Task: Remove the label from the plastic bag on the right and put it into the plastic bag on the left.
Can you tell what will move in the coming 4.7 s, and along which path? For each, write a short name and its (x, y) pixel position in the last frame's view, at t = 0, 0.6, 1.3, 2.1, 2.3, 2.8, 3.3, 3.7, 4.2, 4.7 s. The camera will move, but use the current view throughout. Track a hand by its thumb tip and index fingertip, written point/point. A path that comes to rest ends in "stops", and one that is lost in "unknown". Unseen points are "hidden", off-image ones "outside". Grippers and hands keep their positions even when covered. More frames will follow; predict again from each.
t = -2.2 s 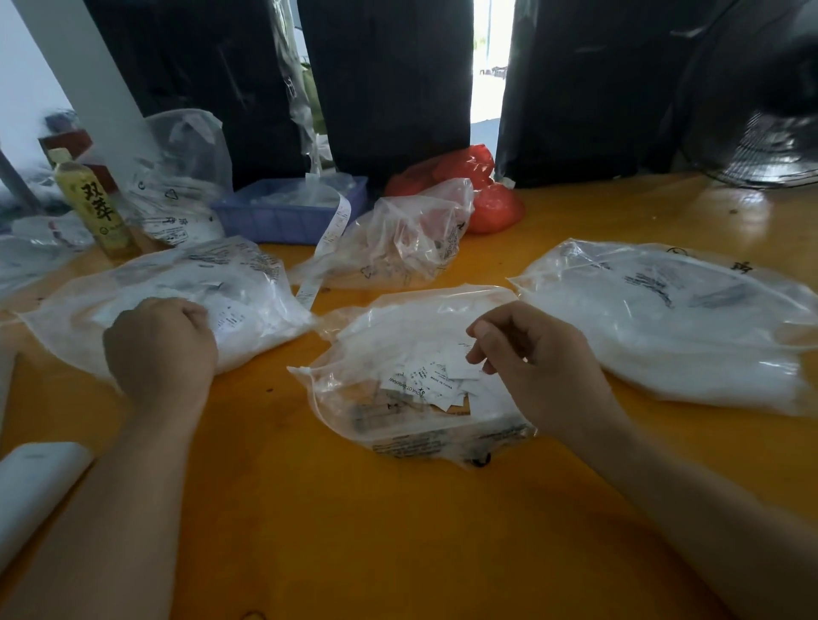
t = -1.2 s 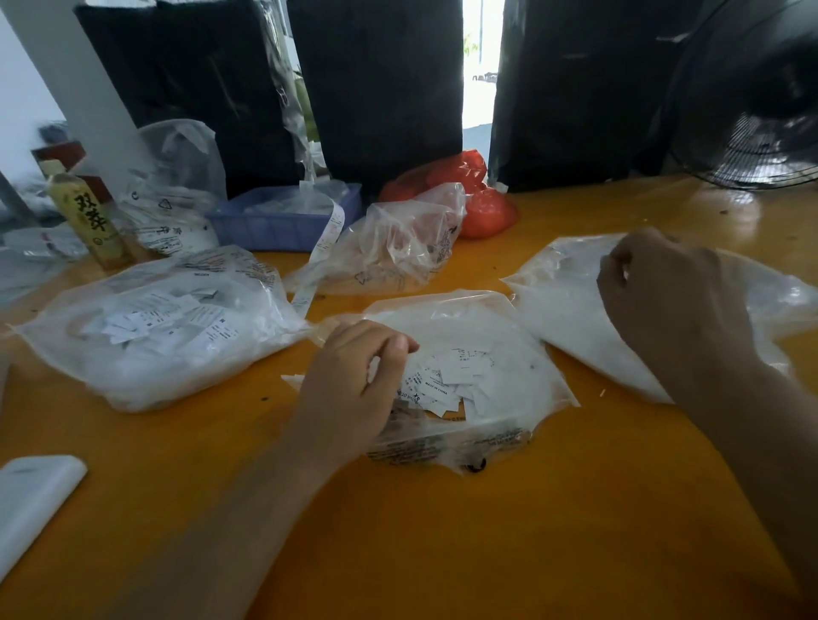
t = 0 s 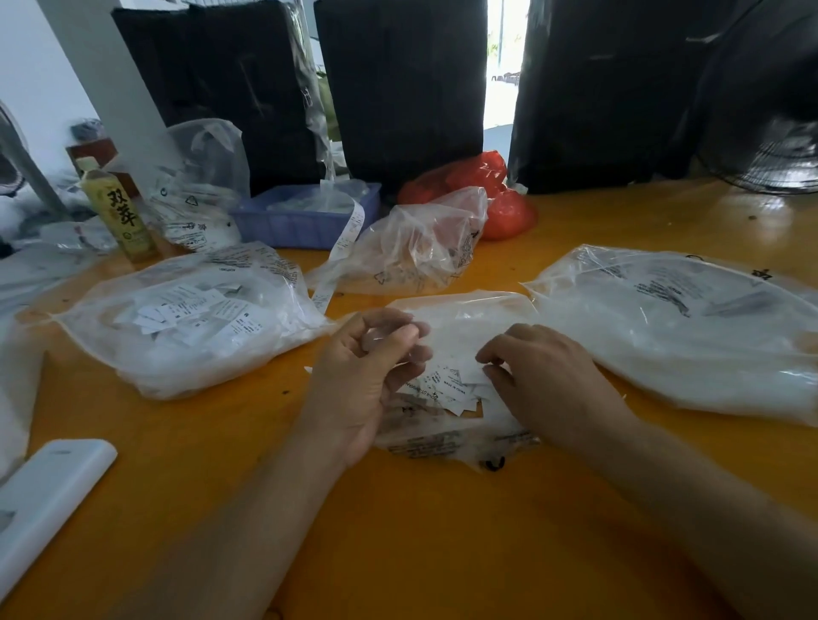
small clear plastic pouch: (394, 343) (412, 369) (425, 368) (429, 373) (432, 375) (433, 371) (440, 379) (451, 349) (238, 288) (191, 297)
white printed label: hidden (480, 377) (477, 318) (482, 317) (478, 320) (468, 344) (443, 377) (452, 346) (240, 284) (191, 297)
left hand: (415, 331)/(412, 318) (433, 346)/(428, 332) (433, 345)/(442, 340) (448, 356)/(453, 343) (449, 363)/(452, 347) (443, 349)/(444, 341) (451, 358)/(454, 348) (428, 358)/(431, 330) (221, 312)/(206, 293) (227, 318)/(213, 317)
right hand: (482, 362)/(474, 348) (467, 365)/(477, 370) (509, 310)/(513, 307) (503, 320)/(505, 308) (501, 322)/(501, 308) (490, 337)/(489, 328) (469, 353)/(463, 348) (490, 334)/(493, 325) (494, 330)/(483, 311) (517, 311)/(503, 307)

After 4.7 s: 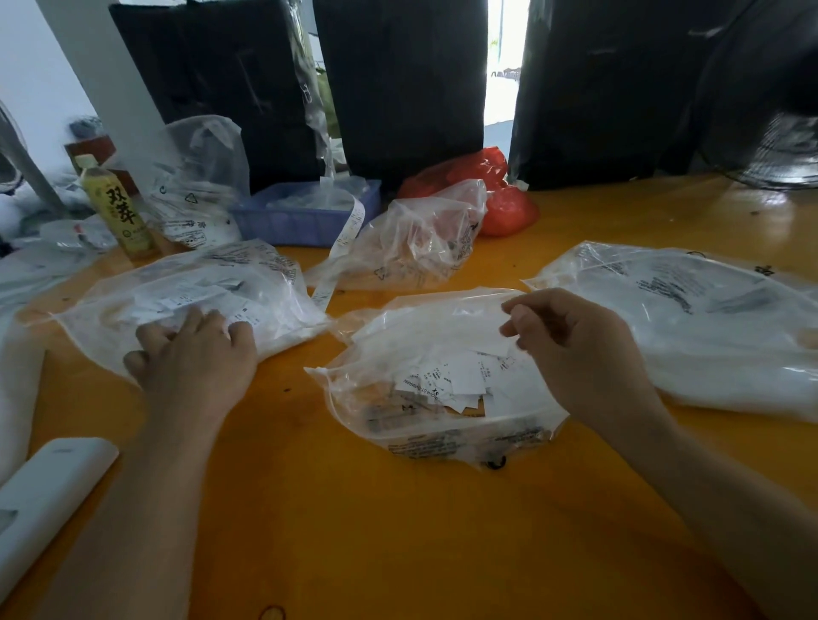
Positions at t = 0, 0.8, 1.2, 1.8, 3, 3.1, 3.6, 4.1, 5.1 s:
small clear plastic pouch: hidden hidden (561, 264) (418, 352) (424, 362) (427, 365) (429, 365) (433, 370) (442, 375)
white printed label: hidden hidden hidden hidden (522, 330) (517, 332) (502, 311) (487, 336) (484, 343)
left hand: (228, 316)/(214, 315) (415, 333)/(419, 327) (428, 324)/(439, 317) (429, 343)/(427, 329) (439, 344)/(449, 332) (444, 349)/(452, 334) (442, 342)/(451, 336) (451, 350)/(455, 338) (455, 360)/(461, 351)
right hand: (519, 308)/(505, 304) (675, 283)/(666, 317) (593, 255)/(582, 250) (489, 339)/(477, 332) (512, 314)/(521, 314) (503, 323)/(506, 318) (499, 312)/(495, 307) (483, 335)/(486, 328) (473, 347)/(477, 316)

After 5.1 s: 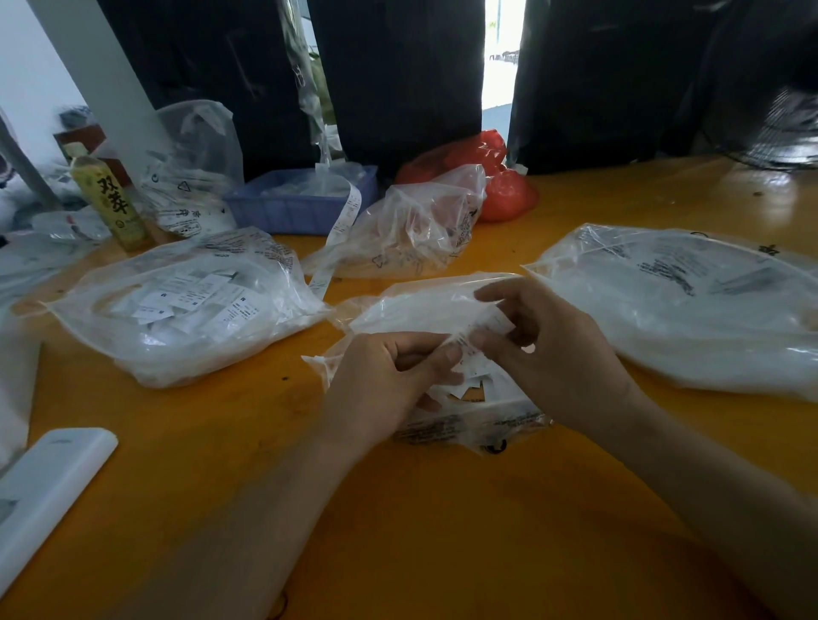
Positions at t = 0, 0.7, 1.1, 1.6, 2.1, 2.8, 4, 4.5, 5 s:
small clear plastic pouch: (441, 360) (441, 367) (459, 333) (451, 337) (447, 342) (397, 310) (192, 285) hidden hidden
white printed label: (483, 327) (442, 369) (461, 329) (452, 334) (448, 339) (399, 308) (192, 285) hidden hidden
small clear plastic pouch: hidden hidden hidden hidden hidden hidden hidden (543, 263) (454, 349)
left hand: (454, 345)/(460, 336) (452, 340)/(453, 327) (438, 344)/(432, 333) (420, 330)/(426, 333) (437, 338)/(428, 325) (390, 320)/(372, 294) (394, 303)/(401, 316) (433, 312)/(451, 313) (448, 331)/(450, 321)
right hand: (472, 332)/(476, 300) (467, 342)/(458, 337) (495, 310)/(497, 307) (488, 319)/(488, 316) (482, 318)/(489, 314) (506, 305)/(511, 296) (674, 292)/(677, 311) (567, 260)/(559, 268) (480, 343)/(477, 354)

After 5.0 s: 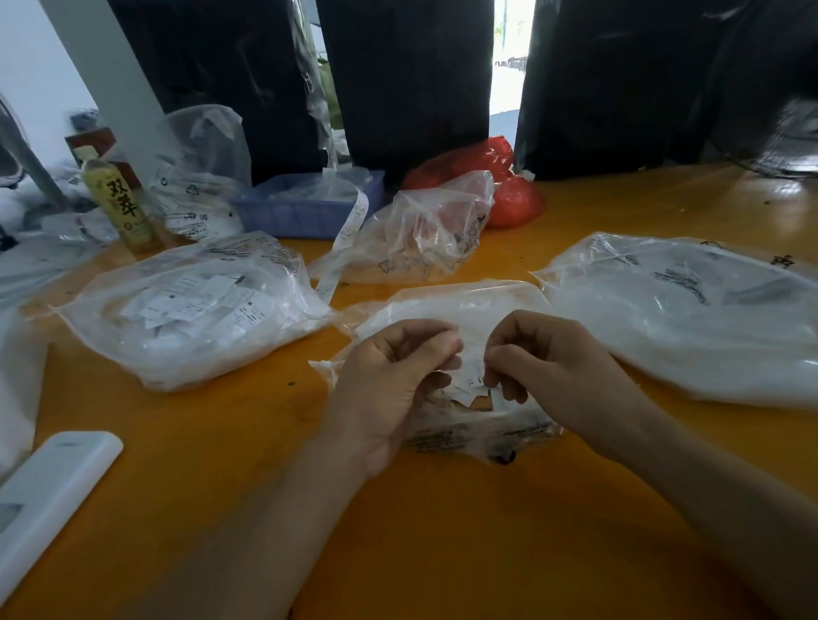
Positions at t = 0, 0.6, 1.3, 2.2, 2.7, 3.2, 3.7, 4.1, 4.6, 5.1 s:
small clear plastic pouch: (463, 358) (418, 349) (424, 351) (445, 370) (447, 371) (447, 373) (451, 373) (463, 349) (210, 296) (199, 294)
white printed label: hidden hidden (489, 342) (488, 326) (477, 335) (482, 350) (453, 376) (466, 347) (213, 292) (199, 294)
left hand: (458, 340)/(460, 329) (440, 319)/(432, 326) (437, 335)/(435, 328) (468, 361)/(464, 349) (473, 365)/(466, 352) (463, 358)/(464, 342) (457, 340)/(457, 333) (439, 343)/(438, 322) (214, 322)/(216, 314) (315, 289)/(312, 299)
right hand: (489, 352)/(486, 363) (494, 323)/(495, 335) (473, 350)/(489, 342) (495, 321)/(502, 306) (492, 329)/(495, 317) (478, 352)/(468, 324) (472, 359)/(470, 346) (493, 333)/(486, 331) (497, 329)/(480, 334) (626, 284)/(618, 275)

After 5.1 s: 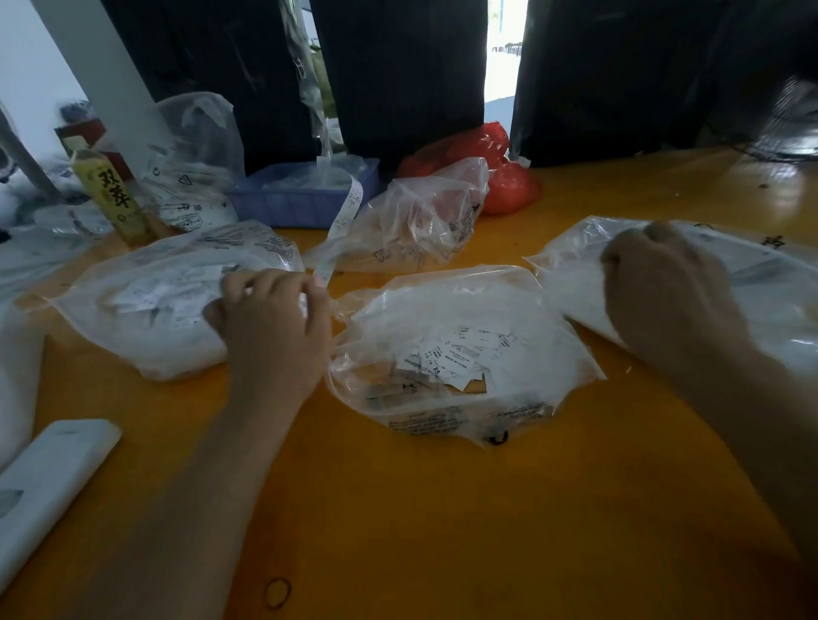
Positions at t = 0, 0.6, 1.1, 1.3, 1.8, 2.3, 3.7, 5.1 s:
small clear plastic pouch: hidden hidden hidden (642, 247) (449, 327) (451, 341) (449, 344) (418, 339)
left hand: (308, 275)/(306, 286) (425, 320)/(422, 346) (425, 317)/(421, 349) (431, 321)/(426, 347) (463, 345)/(460, 292) (436, 315)/(451, 327) (438, 327)/(445, 323) (418, 326)/(428, 313)
right hand: (618, 266)/(610, 258) (683, 304)/(673, 319) outside (632, 235)/(638, 252) (476, 328)/(478, 333) (474, 318)/(469, 344) (468, 324)/(470, 331) (471, 321)/(468, 329)

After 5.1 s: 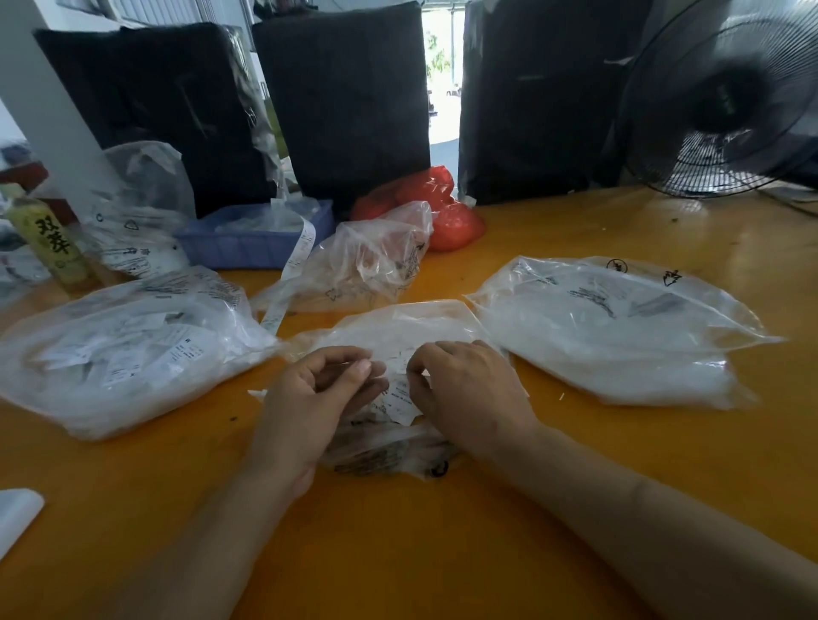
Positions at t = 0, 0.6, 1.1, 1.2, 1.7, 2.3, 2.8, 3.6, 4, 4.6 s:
small clear plastic pouch: (362, 380) (362, 385) (359, 385) (359, 386) (369, 390) (366, 388) (370, 390) stops
white printed label: hidden hidden hidden (419, 373) (462, 330) (426, 334) (450, 329) (432, 347) (432, 353) (429, 354)
left hand: (362, 366)/(370, 354) (362, 361)/(372, 357) (361, 362)/(370, 358) (362, 362)/(370, 356) (376, 367)/(384, 358) (372, 362)/(383, 354) (379, 369)/(387, 354) (393, 377)/(394, 353) stops
right hand: (411, 359)/(411, 366) (415, 379)/(416, 378) (414, 380)/(409, 360) (427, 373)/(410, 352) (452, 323)/(454, 319) (432, 338)/(440, 305) (439, 339)/(441, 327) (419, 345)/(433, 342) (418, 352)/(428, 349) (415, 351)/(428, 349)

